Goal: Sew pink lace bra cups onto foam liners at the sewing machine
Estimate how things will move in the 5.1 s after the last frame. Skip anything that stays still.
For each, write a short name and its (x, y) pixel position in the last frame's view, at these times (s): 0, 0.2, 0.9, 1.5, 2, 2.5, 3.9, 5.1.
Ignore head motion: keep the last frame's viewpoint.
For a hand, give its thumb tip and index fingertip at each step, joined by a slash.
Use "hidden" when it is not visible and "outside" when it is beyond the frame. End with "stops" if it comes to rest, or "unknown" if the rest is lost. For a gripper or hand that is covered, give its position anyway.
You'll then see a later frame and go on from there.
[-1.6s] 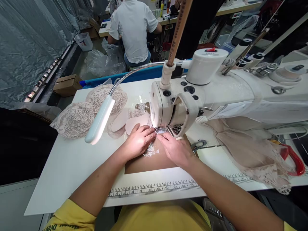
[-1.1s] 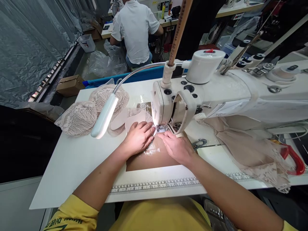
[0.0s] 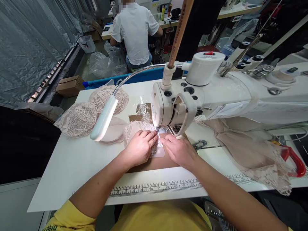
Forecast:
pink lace bra cup with foam liner: (142, 135) (141, 130) (139, 121) (136, 122) (142, 157) (143, 159) (145, 174) (145, 177)
black thread snips: (200, 145) (200, 145) (200, 145) (200, 145) (190, 153) (189, 153) (154, 150) (153, 153)
left hand: (151, 146)/(159, 136) (152, 142)/(159, 137) (148, 135)/(155, 130) (146, 133)/(150, 129) (141, 151)/(144, 136) (139, 145)/(139, 141) (146, 153)/(149, 153) (147, 156)/(145, 157)
right hand: (168, 143)/(161, 140) (167, 143)/(161, 141) (166, 141)/(157, 135) (179, 144)/(165, 138) (203, 153)/(190, 149) (190, 154)/(180, 143) (152, 150)/(145, 146) (152, 153)/(145, 148)

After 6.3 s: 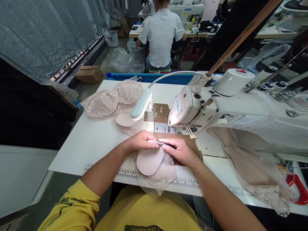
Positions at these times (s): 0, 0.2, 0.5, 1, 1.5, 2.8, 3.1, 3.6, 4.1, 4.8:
pink lace bra cup with foam liner: (154, 166) (155, 166) (155, 165) (158, 164) (152, 169) (166, 168) (173, 167) (172, 170) (173, 170) (175, 175)
pink lace bra cup with foam liner: (128, 123) (128, 123) (128, 123) (128, 123) (128, 123) (138, 138) (139, 150) (137, 155) (138, 160) (138, 159)
black thread snips: (165, 144) (165, 145) (167, 141) (171, 145) (168, 152) (162, 163) (173, 140) (164, 139) (166, 139) (167, 141)
left hand: (160, 147)/(157, 149) (160, 147)/(154, 150) (161, 147)/(156, 150) (149, 145)/(149, 139) (154, 151)/(153, 149) (142, 127)/(141, 122) (148, 132)/(146, 135) (147, 138)/(150, 132) (157, 143)/(155, 143) (156, 142)/(155, 143)
right hand: (163, 146)/(157, 140) (162, 147)/(155, 141) (164, 142)/(158, 139) (163, 147)/(165, 150) (162, 154)/(163, 156) (170, 162)/(167, 165) (169, 143)/(165, 140) (158, 139)/(166, 145) (160, 140)/(157, 137) (162, 142)/(159, 140)

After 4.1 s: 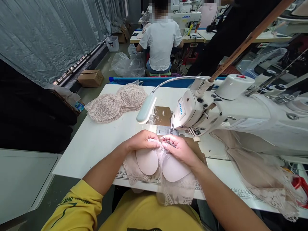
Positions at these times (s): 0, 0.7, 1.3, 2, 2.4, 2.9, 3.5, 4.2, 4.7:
pink lace bra cup with foam liner: (144, 163) (145, 163) (145, 163) (145, 159) (147, 158) (148, 160) (151, 158) (153, 156) (168, 146)
black thread snips: (169, 142) (171, 144) (168, 143) (166, 140) (166, 139) (165, 144) (168, 143) (171, 142) (184, 142)
left hand: (161, 146)/(158, 146) (160, 145)/(159, 146) (161, 147)/(160, 148) (149, 142)/(147, 143) (159, 142)/(156, 144) (160, 145)/(158, 147) (157, 145)/(153, 144) (156, 141)/(153, 143) (169, 148)/(166, 141)
right hand: (164, 142)/(160, 140) (165, 145)/(163, 143) (163, 143)/(161, 142) (160, 142)/(159, 141) (162, 140)/(159, 137) (160, 144)/(158, 142) (160, 143)/(161, 146) (165, 143)/(167, 143) (180, 141)/(181, 144)

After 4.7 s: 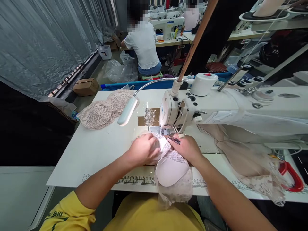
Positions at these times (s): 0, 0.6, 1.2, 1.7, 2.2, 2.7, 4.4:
pink lace bra cup with foam liner: (155, 145) (153, 137) (153, 133) (150, 131) (149, 130) (149, 129) (147, 134)
black thread snips: (174, 140) (165, 144) (165, 145) (166, 147) (165, 146) (166, 147) (188, 165)
left hand: (159, 148)/(157, 141) (155, 147)/(161, 133) (154, 144)/(161, 133) (158, 140)/(162, 134) (158, 139)/(161, 132) (158, 143)/(163, 140) (147, 131)/(151, 125)
right hand: (169, 140)/(172, 143) (172, 146)/(163, 138) (171, 146)/(164, 138) (172, 147)/(163, 138) (173, 147)/(164, 139) (173, 147)/(164, 142) (182, 165)/(187, 169)

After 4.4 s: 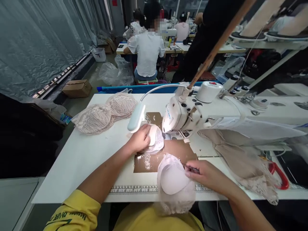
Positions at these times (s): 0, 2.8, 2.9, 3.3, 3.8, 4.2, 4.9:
pink lace bra cup with foam liner: (175, 182) (219, 185) (206, 191) (166, 218) (119, 206) (124, 185) (128, 205)
pink lace bra cup with foam liner: (151, 139) (227, 149) (227, 149) (179, 168) hidden hidden (135, 171)
black thread snips: (192, 169) (243, 188) (231, 204) (206, 178) (179, 181) (158, 183) (161, 174)
right hand: (186, 170)/(191, 174) (232, 189)/(244, 198) (218, 205)/(231, 213) (200, 182)/(201, 188) (173, 168)/(165, 163) (164, 197)/(149, 183) (159, 183)/(153, 175)

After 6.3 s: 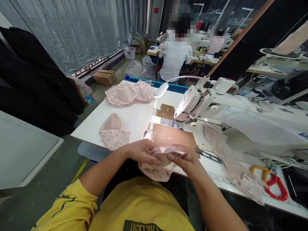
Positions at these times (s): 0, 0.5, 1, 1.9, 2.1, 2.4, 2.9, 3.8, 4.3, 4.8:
pink lace bra cup with foam liner: (160, 163) (173, 150) (164, 171) (165, 150) (165, 150) (171, 139) (167, 139) (165, 146) (165, 148) (169, 147)
left hand: (162, 161)/(158, 159) (152, 146)/(150, 149) (165, 174)/(169, 150) (164, 144)/(155, 152) (164, 145)/(154, 153) (149, 131)/(160, 139) (161, 159)/(163, 153) (162, 149)/(161, 145) (165, 142)/(162, 148) (169, 137)/(163, 142)
right hand: (169, 155)/(166, 156) (187, 149)/(188, 148) (167, 169)/(162, 168) (176, 144)/(171, 151) (169, 147)/(166, 150) (182, 137)/(176, 142) (180, 138)/(178, 143) (166, 144)/(168, 149) (168, 142)/(167, 145) (173, 139)/(172, 144)

